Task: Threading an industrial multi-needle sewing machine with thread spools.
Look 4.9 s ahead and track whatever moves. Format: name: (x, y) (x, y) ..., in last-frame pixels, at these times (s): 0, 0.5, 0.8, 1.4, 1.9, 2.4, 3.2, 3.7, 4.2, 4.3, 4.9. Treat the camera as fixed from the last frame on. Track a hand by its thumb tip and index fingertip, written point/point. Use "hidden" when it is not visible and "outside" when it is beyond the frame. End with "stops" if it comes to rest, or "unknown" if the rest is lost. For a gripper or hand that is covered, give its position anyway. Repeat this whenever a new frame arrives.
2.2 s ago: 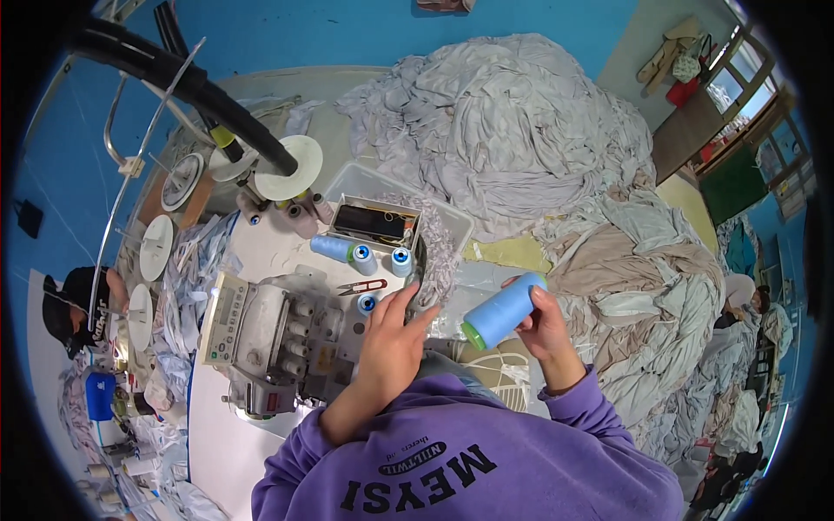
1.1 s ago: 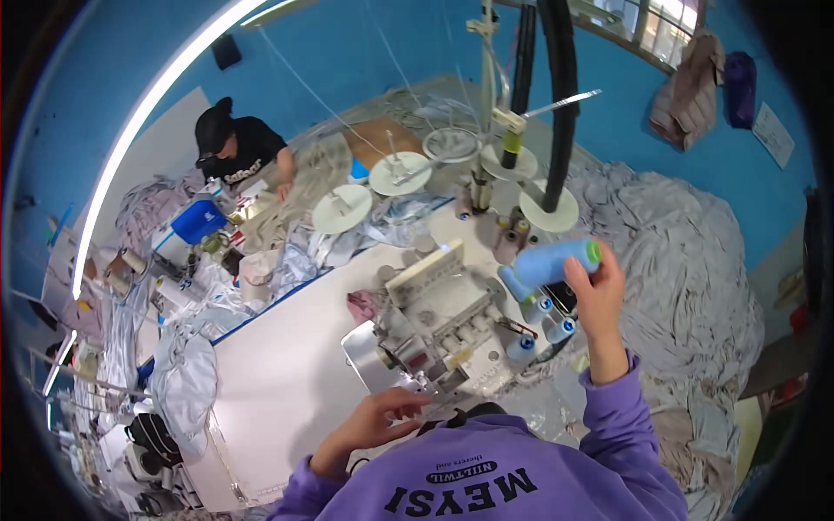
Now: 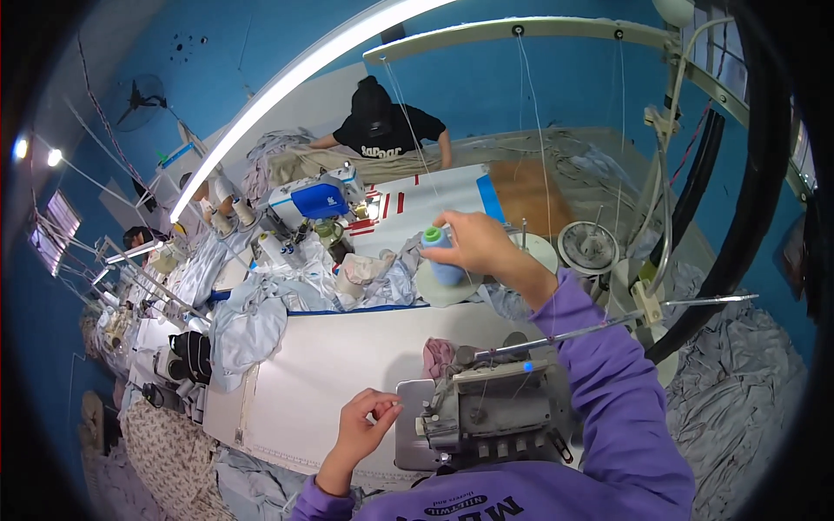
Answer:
left hand: (398, 408)/(399, 398) (414, 294)/(413, 280) (447, 288)/(442, 247) (398, 248)/(398, 238) (406, 253)/(398, 234) (391, 231)/(385, 223) (424, 214)/(429, 203) (405, 233)/(407, 231) (411, 244)/(412, 237) (410, 242)/(412, 233) (414, 230)/(415, 229)
right hand: (430, 249)/(443, 222) (460, 239)/(458, 222) (454, 272)/(444, 264) (487, 228)/(481, 218) (442, 247)/(431, 223) (408, 239)/(403, 235) (435, 231)/(428, 228) (472, 213)/(463, 216) (441, 230)/(432, 234) (436, 229)/(426, 232) (431, 241)/(431, 242)

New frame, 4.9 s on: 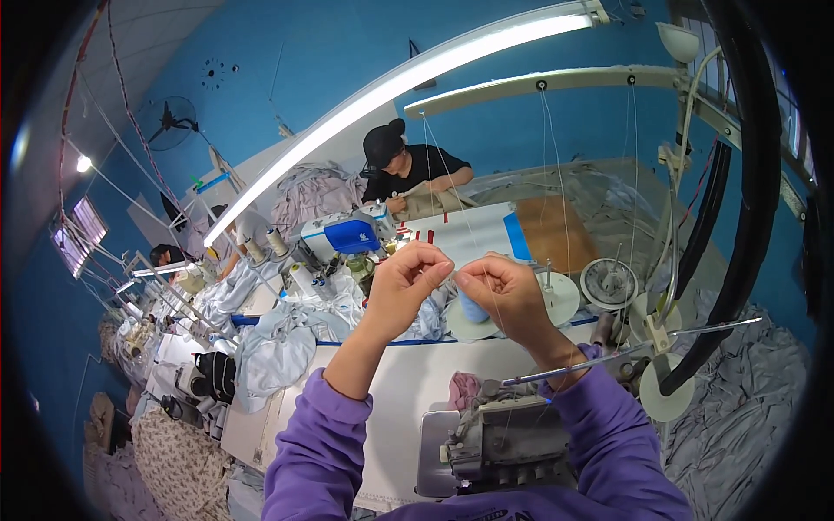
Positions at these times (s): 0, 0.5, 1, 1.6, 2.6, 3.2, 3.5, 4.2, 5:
left hand: (447, 270)/(447, 269) (446, 279)/(447, 274) (446, 275)/(450, 272) (429, 257)/(444, 265) (440, 273)/(438, 273) (433, 270)/(439, 272) (436, 275)/(443, 275) (439, 281)/(451, 274) (441, 280)/(450, 274)
right hand: (461, 281)/(462, 282) (466, 273)/(463, 271) (457, 279)/(459, 276) (458, 292)/(458, 289) (457, 285)/(461, 282) (455, 279)/(459, 275) (453, 282)/(460, 278) (452, 276)/(467, 284) (491, 256)/(500, 267)

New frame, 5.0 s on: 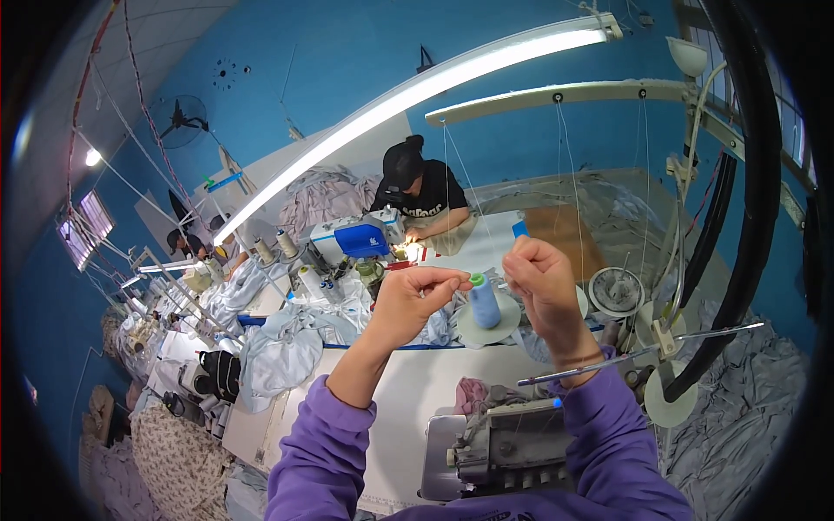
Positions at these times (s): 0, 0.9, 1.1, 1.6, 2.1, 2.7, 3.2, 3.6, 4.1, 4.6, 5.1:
light blue thread spool with dark core: hidden hidden hidden (615, 505) (612, 518) (572, 519) (564, 515) (566, 504) (556, 519) outside (665, 449)
left hand: (454, 284)/(463, 278) (409, 256)/(420, 246) (392, 263)/(411, 240) (432, 375)/(420, 355) (499, 476)/(511, 481) outside/(565, 508) outside/(561, 499) (537, 519)/(561, 486) outside/(552, 503) outside/(551, 512) (496, 515)/(526, 489)
right hand: (504, 261)/(513, 272) (533, 318)/(533, 299) (589, 393)/(590, 365) (601, 514)/(625, 496) outside/(629, 509) outside/(597, 503) outside/(585, 516) (603, 510)/(599, 513) (637, 505)/(638, 495) outside/(565, 516) (661, 449)/(679, 431)

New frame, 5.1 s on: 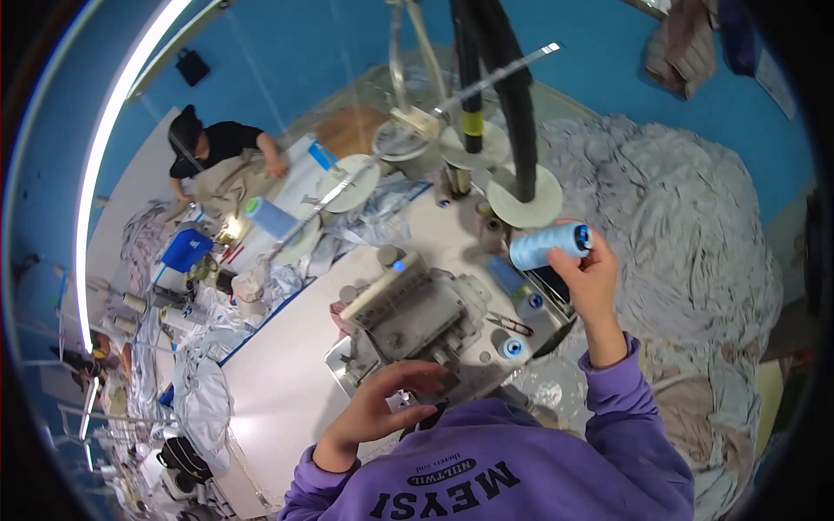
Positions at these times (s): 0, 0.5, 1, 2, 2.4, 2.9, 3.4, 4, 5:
light blue thread spool with dark core: (549, 246) (322, 104) (307, 136) (305, 121) stops
left hand: (428, 412)/(434, 369) (329, 374)/(324, 356) (312, 322)/(309, 307) (327, 180)/(311, 149) (324, 171)/(315, 154) (342, 179)/(330, 148) (288, 170)/(292, 158) (276, 159)/(278, 150) (288, 129)/(291, 122)
right hand: (549, 251)/(558, 224) (344, 137)/(361, 118) (319, 173)/(334, 152) (330, 165)/(325, 156) (347, 111)/(326, 123) (356, 88)/(309, 118) (311, 172)/(296, 157) (284, 169)/(276, 141) (300, 141)/(297, 145)

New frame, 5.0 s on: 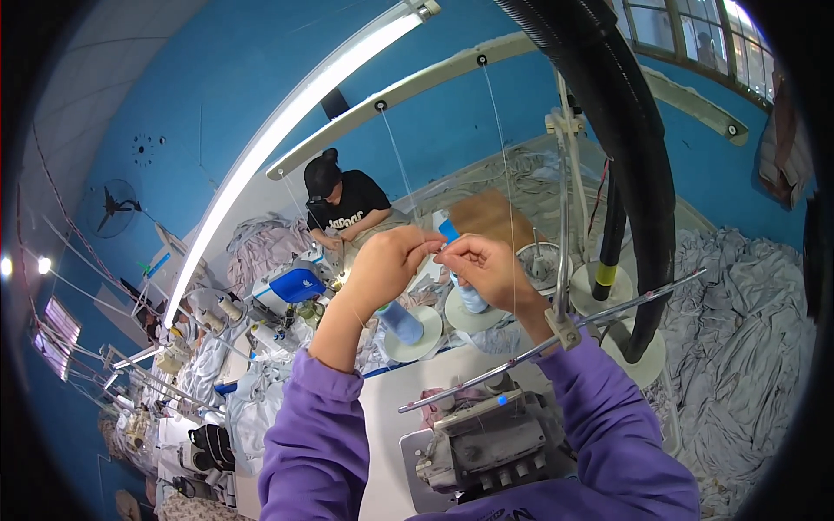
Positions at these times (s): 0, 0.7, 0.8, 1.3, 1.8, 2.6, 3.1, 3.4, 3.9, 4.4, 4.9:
left hand: (435, 247)/(438, 237) (426, 283)/(428, 280) (428, 289)/(430, 284) (424, 285)/(426, 277) (424, 286)/(426, 278) (413, 273)/(420, 272) (408, 270)/(416, 272) (412, 274)/(411, 277) (421, 290)/(418, 288) stops
right hand: (444, 261)/(440, 261) (463, 265)/(459, 263) (461, 274)/(460, 272) (444, 283)/(446, 277) (445, 280)/(446, 274) (441, 287)/(443, 279) (442, 294)/(440, 288) (445, 301)/(446, 297) (441, 288)/(442, 284) (439, 286)/(442, 281) (437, 290)/(444, 288)

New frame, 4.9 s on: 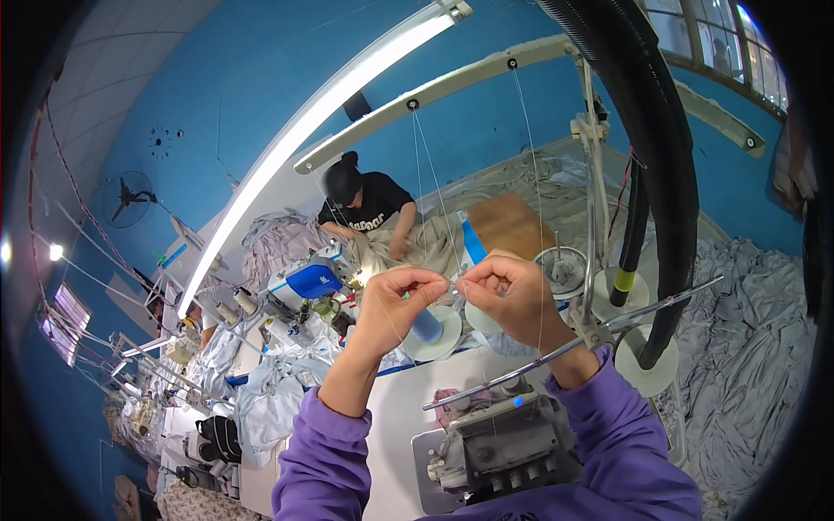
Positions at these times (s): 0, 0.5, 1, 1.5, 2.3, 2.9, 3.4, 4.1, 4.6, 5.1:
right hand: (462, 290)/(468, 289) (459, 291)/(465, 290) (466, 291)/(471, 288) (466, 288)/(472, 286) (459, 289)/(476, 290) (500, 257)/(507, 270) (521, 255)/(532, 272) (483, 275)/(484, 270) (499, 273)/(501, 269) (478, 292)/(475, 291)

